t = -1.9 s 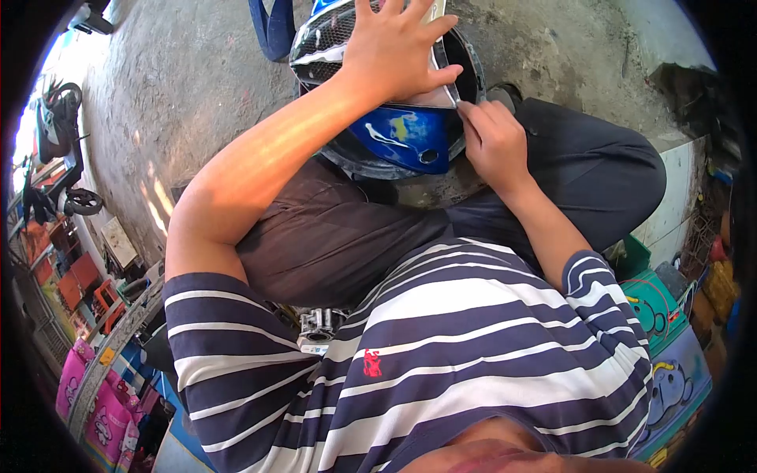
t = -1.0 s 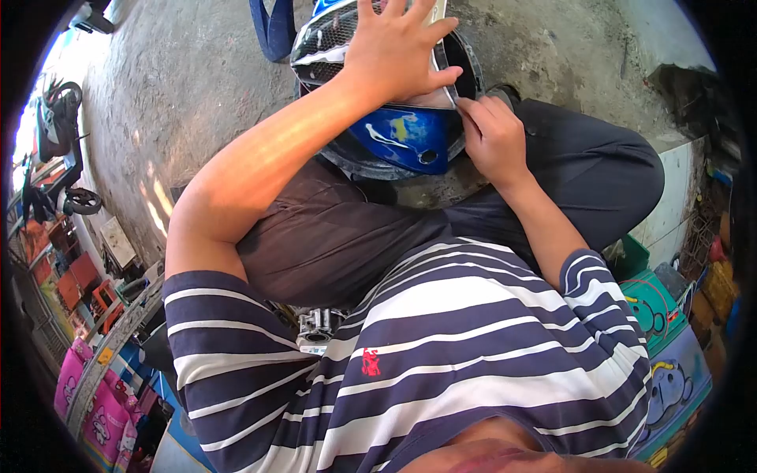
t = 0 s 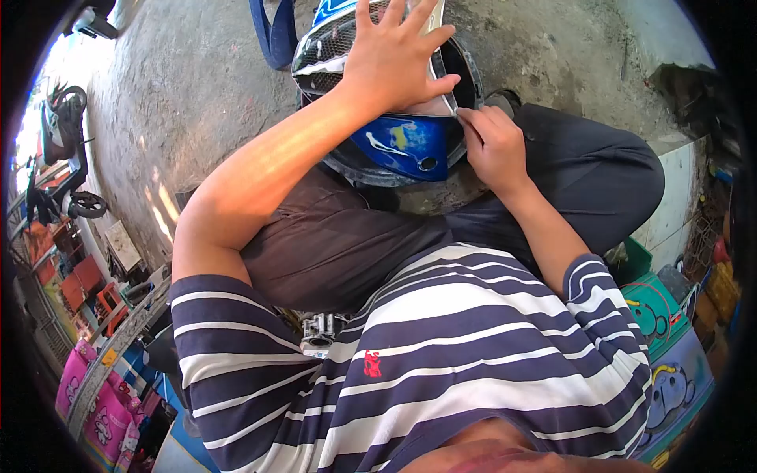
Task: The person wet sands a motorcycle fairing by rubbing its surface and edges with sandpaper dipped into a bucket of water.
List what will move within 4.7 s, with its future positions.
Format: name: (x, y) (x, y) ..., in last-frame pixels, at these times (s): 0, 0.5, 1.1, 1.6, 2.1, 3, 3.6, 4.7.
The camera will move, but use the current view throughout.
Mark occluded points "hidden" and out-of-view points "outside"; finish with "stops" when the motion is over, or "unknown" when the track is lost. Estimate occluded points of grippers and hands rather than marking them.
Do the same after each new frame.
small piece of sandpaper: (459, 115) (454, 102) (458, 106) (459, 113) (458, 110) (455, 102) (455, 99) (457, 107)

